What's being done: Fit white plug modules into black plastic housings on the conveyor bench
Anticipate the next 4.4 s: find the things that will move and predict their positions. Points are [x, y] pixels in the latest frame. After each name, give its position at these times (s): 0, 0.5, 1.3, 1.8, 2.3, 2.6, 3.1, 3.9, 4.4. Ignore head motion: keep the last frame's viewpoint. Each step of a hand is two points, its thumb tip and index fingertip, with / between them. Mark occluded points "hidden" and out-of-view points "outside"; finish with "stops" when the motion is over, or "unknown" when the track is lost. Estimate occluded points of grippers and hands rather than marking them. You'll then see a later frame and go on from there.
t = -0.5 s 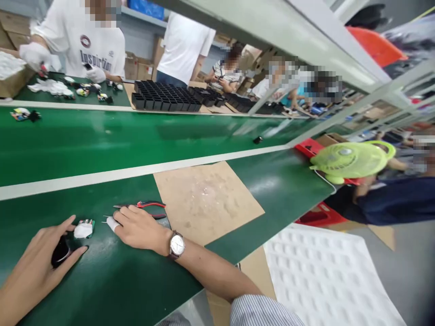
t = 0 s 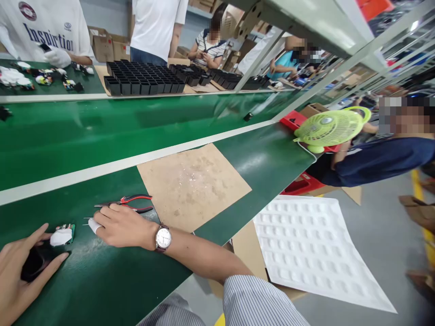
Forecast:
black plastic housing: hidden [36, 263] [19, 261] [18, 260] [15, 259] [9, 265] [17, 271] [33, 267] [33, 267]
right hand: [102, 225]/[101, 225] [100, 227]/[103, 226] outside outside outside outside outside [63, 263]/[58, 242] [67, 267]/[62, 255]

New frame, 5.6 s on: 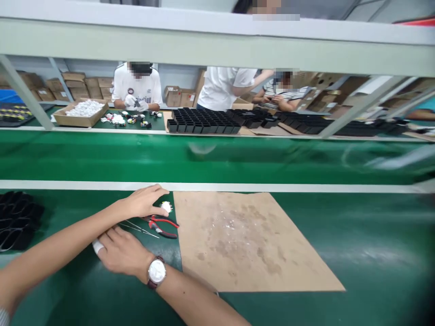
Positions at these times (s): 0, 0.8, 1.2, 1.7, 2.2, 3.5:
left hand: [165, 210]/[168, 194] [98, 246]/[104, 218] [100, 246]/[106, 218] [103, 244]/[107, 217] [100, 247]/[103, 216] [98, 242]/[98, 213]
right hand: [101, 247]/[99, 241] [115, 240]/[110, 227] [117, 247]/[115, 228] [117, 249]/[118, 240] [115, 244]/[112, 229] [116, 241]/[107, 220]

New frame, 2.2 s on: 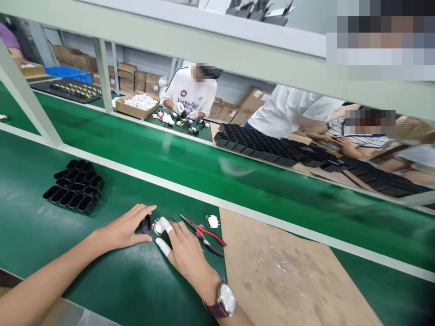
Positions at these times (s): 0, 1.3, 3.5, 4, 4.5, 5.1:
black plastic housing: [144, 225] [151, 227] hidden hidden [147, 235] [147, 232]
white plug module: [158, 226] [167, 228] hidden hidden hidden [157, 230]
right hand: [162, 238]/[161, 223] [173, 239]/[176, 217] unknown

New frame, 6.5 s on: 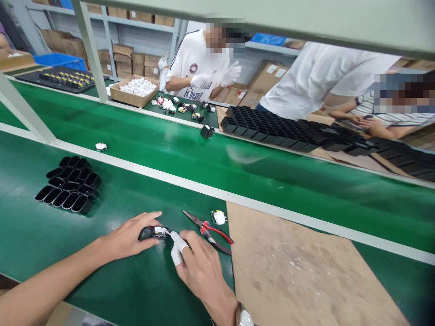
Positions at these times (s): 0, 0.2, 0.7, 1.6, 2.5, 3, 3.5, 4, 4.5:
black plastic housing: [148, 234] [149, 234] [154, 236] [155, 236] [163, 231] [177, 201] [172, 159] [196, 168] [196, 168]
white plug module: [160, 232] [161, 232] [165, 234] [166, 235] [168, 228] [174, 195] [186, 180] [198, 164] [198, 164]
metal tweezers: [169, 233] [169, 233] [169, 234] [170, 237] [192, 236] stops
white plug module: [101, 147] [101, 147] [101, 147] [101, 147] [101, 147] [101, 147] [101, 147] [196, 185] [157, 218]
left hand: [154, 239]/[162, 214] [154, 240]/[162, 214] [156, 242]/[165, 218] [155, 242]/[165, 219] [155, 233]/[156, 231] [155, 193]/[151, 189] [163, 156]/[159, 149] [183, 181]/[182, 164] [139, 215]/[142, 195]
right hand: [183, 246]/[173, 243] [184, 245]/[175, 246] [183, 247]/[178, 257] [185, 247]/[181, 257] [174, 243]/[170, 235] [149, 262]/[156, 264] [149, 259]/[157, 261] [192, 224]/[194, 227] [208, 218]/[205, 209]

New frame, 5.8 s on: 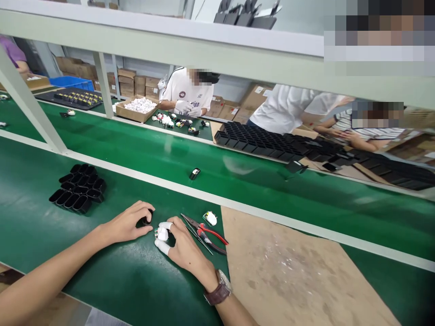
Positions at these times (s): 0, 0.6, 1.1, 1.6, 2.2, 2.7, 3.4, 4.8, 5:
metal tweezers: [198, 235] [198, 235] [198, 235] [198, 235] [198, 235] [198, 235] [198, 235] [182, 227] [184, 225]
white plug module: [162, 234] [164, 230] [161, 227] [160, 227] [162, 225] [160, 227] [154, 229] stops
black plastic housing: [143, 221] [150, 220] [150, 226] [150, 228] [151, 228] [149, 232] stops
left hand: [150, 226]/[148, 224] [148, 233]/[153, 205] [149, 233]/[156, 208] [150, 234]/[159, 210] [152, 236]/[160, 210] [152, 239]/[161, 216] [150, 241]/[161, 211] stops
right hand: [161, 241]/[160, 228] [171, 239]/[162, 222] [170, 240]/[167, 223] [168, 240]/[168, 220] [168, 239]/[167, 217] [168, 243]/[162, 238] [161, 243]/[156, 226] [194, 239]/[186, 239] [192, 240]/[185, 237]

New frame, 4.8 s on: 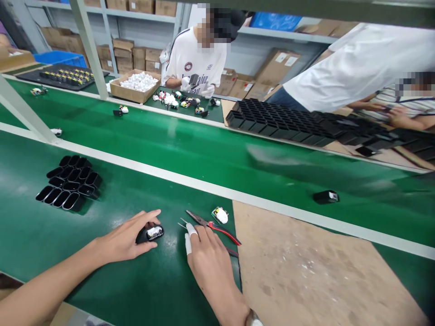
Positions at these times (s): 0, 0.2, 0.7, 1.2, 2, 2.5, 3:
metal tweezers: [187, 226] [189, 224] [168, 234] [168, 233] [168, 239] stops
white plug module: [154, 232] [154, 232] [156, 230] [159, 233] [160, 237] stops
right hand: [200, 240]/[191, 240] [198, 241]/[189, 237] [185, 244]/[177, 247] [184, 244]/[178, 252] [185, 249]/[178, 257] [189, 251]/[181, 258] [185, 248]/[180, 259]

